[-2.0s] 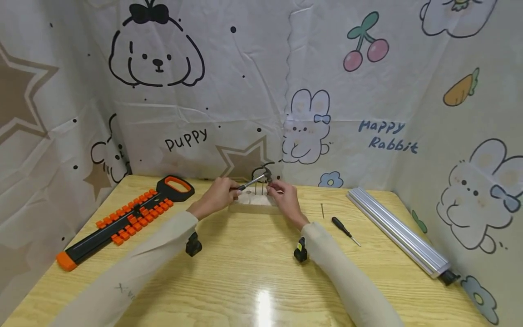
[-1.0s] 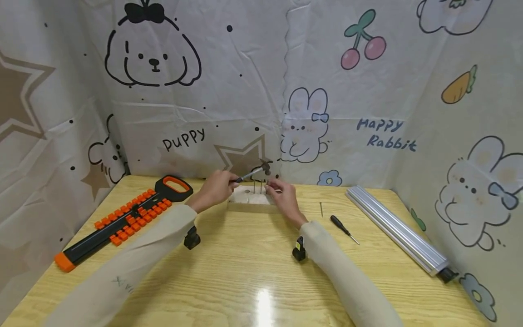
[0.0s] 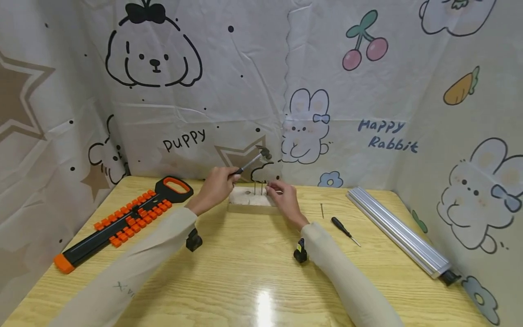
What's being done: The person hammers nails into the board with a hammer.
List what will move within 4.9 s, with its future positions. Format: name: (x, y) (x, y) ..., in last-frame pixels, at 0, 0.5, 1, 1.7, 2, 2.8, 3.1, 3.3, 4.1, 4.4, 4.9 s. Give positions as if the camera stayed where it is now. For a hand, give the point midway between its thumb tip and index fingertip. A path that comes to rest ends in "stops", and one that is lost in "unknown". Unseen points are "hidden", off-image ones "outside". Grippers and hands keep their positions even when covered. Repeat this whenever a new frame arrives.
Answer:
small claw hammer with black handle: (248, 163) (250, 167) (247, 176) (243, 181) (241, 184) (243, 190) (243, 189) (242, 189) (241, 192) (242, 192) (248, 163)
thin dark metal nail: (321, 211) (321, 211) (321, 211) (321, 211) (321, 211) (310, 202) (306, 199) (304, 197) (271, 191) stops
left hand: (241, 180) (243, 181) (241, 188) (242, 190) (239, 194) (240, 200) (238, 201) (237, 202) (237, 203) (237, 202) (243, 175)
right hand: (266, 186) (266, 186) (266, 186) (289, 183) (309, 188) (319, 205) (313, 202) (300, 194) (271, 184) stops

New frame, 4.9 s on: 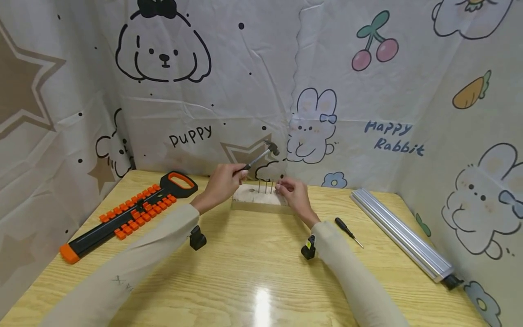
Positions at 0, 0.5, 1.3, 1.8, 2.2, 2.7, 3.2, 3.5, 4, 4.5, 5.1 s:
small claw hammer with black handle: (254, 161) (262, 180) (260, 167) (258, 171) (263, 170) (256, 181) (258, 179) (262, 182) (244, 179) (226, 188) (222, 199)
left hand: (249, 173) (253, 184) (254, 181) (254, 185) (254, 184) (250, 188) (250, 187) (255, 189) (247, 186) (229, 192) (224, 205)

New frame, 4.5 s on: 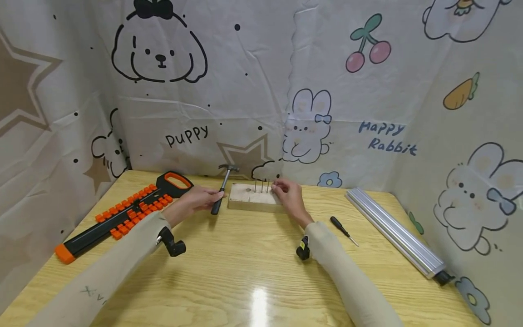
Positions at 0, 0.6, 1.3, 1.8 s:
small claw hammer with black handle: (222, 188) (218, 199) (215, 202) hidden
left hand: (225, 192) (220, 204) (214, 209) unknown

